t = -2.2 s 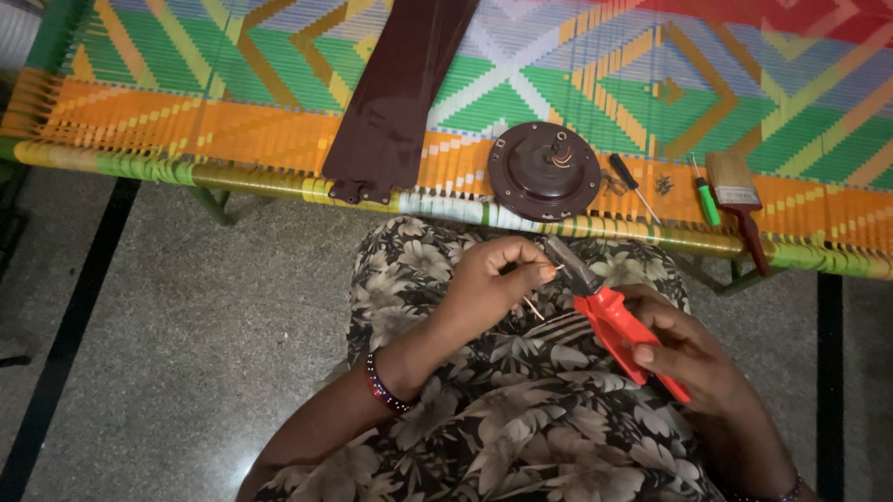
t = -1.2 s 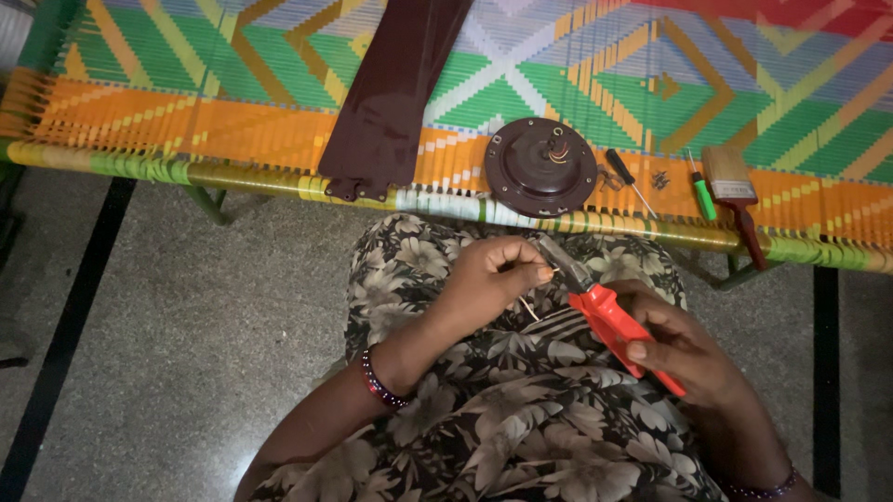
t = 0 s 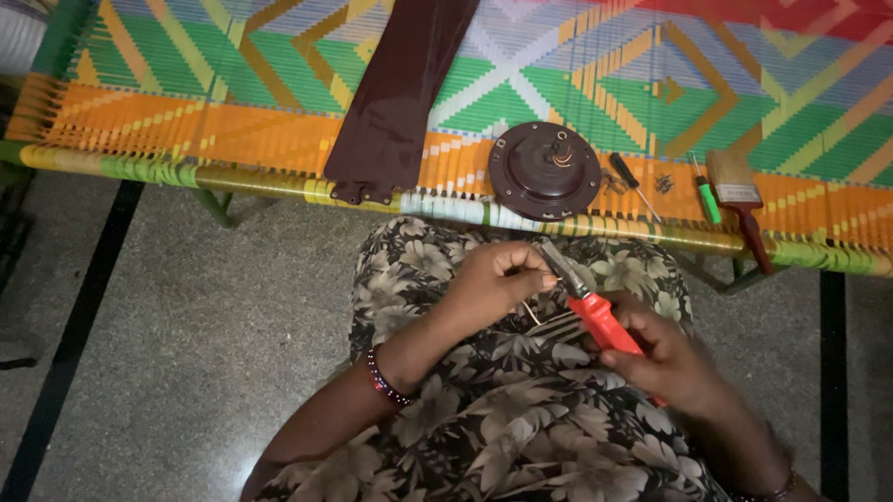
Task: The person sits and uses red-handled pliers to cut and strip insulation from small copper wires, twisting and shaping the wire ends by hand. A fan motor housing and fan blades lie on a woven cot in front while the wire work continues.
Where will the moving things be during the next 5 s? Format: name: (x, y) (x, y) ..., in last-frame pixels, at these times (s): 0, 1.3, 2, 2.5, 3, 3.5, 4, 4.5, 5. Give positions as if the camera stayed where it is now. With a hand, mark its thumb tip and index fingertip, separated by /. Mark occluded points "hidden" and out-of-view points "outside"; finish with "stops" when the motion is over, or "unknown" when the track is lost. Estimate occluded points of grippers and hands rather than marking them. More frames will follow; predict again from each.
red-handled pliers: (596, 314) (608, 320) (605, 326) (609, 329) (606, 329) (603, 333) (601, 332) (594, 331) (631, 305)
left hand: (549, 280)/(543, 284) (554, 281)/(551, 286) (554, 288)/(549, 291) (557, 291)/(552, 292) (554, 293)/(549, 295) stops
right hand: (607, 359)/(598, 337) (629, 363)/(610, 348) (625, 372)/(618, 359) (633, 374)/(624, 358) (627, 374)/(612, 355) (626, 376)/(616, 366) (616, 374)/(592, 341) (592, 367)/(584, 325) (625, 339)/(617, 308)

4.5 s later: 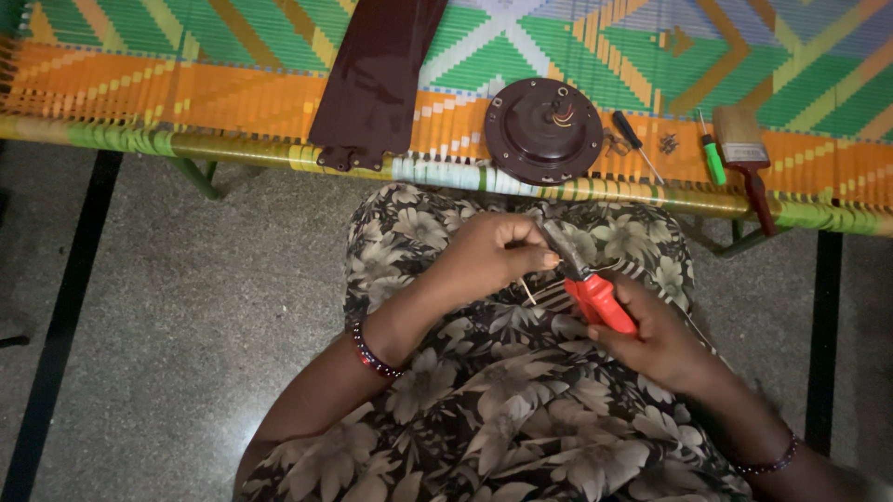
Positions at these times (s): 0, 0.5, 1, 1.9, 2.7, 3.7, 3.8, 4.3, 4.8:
red-handled pliers: (596, 296) (634, 269) (696, 207) (738, 144) (723, 165) stops
small capacitor with white wire leads: (530, 275) (531, 280) (543, 266) (555, 227) (570, 255) (568, 262) (567, 262) (565, 263) (564, 268)
left hand: (553, 260)/(542, 264) (555, 262)/(549, 264) (566, 248)/(571, 247) (565, 206)/(572, 207) (577, 238)/(583, 232) (582, 245)/(589, 207) (586, 246)/(591, 222) (584, 245)/(584, 246) (583, 250)/(582, 257)
right hand: (592, 332)/(585, 290) (627, 303)/(620, 272) (700, 237)/(685, 200) (721, 136)/(753, 144) (593, 245)/(606, 222) (603, 243)/(608, 228) (603, 244)/(608, 229) (647, 226)/(647, 221) (604, 255)/(608, 240)

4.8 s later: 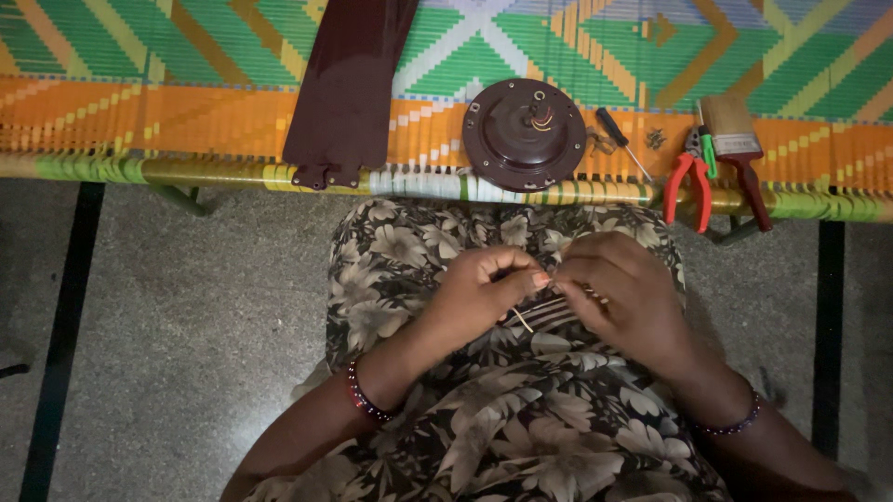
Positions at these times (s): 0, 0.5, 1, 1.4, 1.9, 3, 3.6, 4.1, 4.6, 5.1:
small capacitor with white wire leads: (525, 297) (524, 294) (524, 291) (525, 294) (529, 278) (535, 267) (528, 252) (490, 236) (467, 213) (454, 205)
left hand: (542, 278)/(543, 284) (538, 275)/(538, 283) (537, 273)/(539, 283) (539, 276)/(543, 282) (530, 261)/(533, 265) (535, 279)/(535, 263) (525, 261)/(521, 255) (494, 247)/(493, 235) (470, 220)/(468, 212) (451, 213)/(460, 199)
right hand: (561, 285)/(562, 272) (564, 290)/(568, 264) (569, 276)/(575, 259) (555, 279)/(559, 265) (611, 250)/(614, 244) (579, 266)/(585, 251) (859, 494)/(850, 469) unknown

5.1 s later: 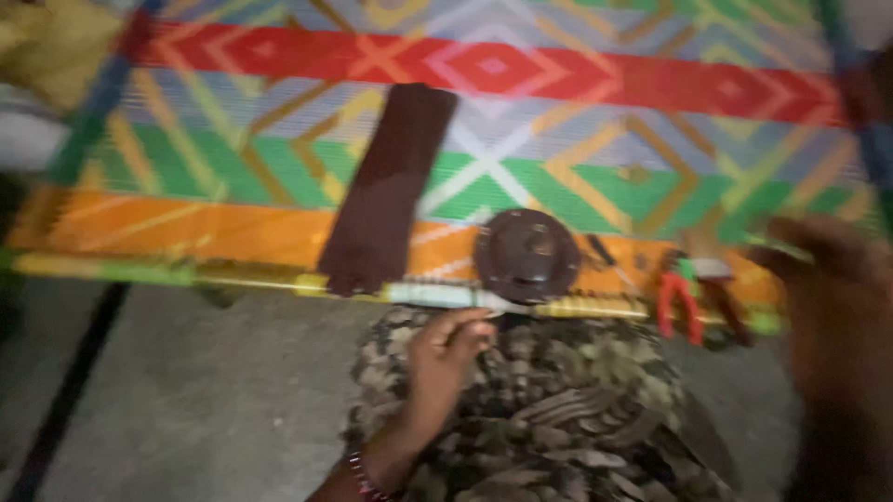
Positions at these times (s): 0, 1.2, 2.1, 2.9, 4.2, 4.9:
red-handled pliers: (677, 289) (673, 288) (566, 369) (575, 364) (571, 360) (566, 360)
small capacitor with white wire leads: (481, 319) (484, 354) (505, 318) stops
left hand: (479, 326)/(486, 314) (484, 314)/(492, 313) (511, 328)/(509, 322) stops
right hand: (796, 271)/(782, 238) (688, 311)/(676, 291) (598, 400)/(589, 395) (611, 390)/(595, 378) (613, 387)/(588, 370) (598, 383)/(587, 377)

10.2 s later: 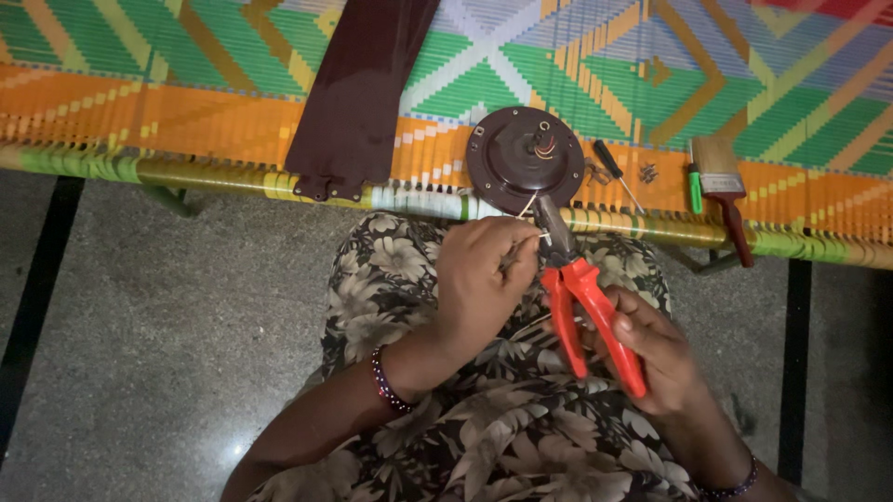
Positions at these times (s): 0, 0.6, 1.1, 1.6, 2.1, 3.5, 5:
right hand: (621, 318)/(590, 305) (624, 317)/(600, 307) (623, 319)/(597, 305) (629, 319)/(603, 313) (623, 327)/(601, 323) (630, 326)/(602, 311) (633, 338)/(609, 330)

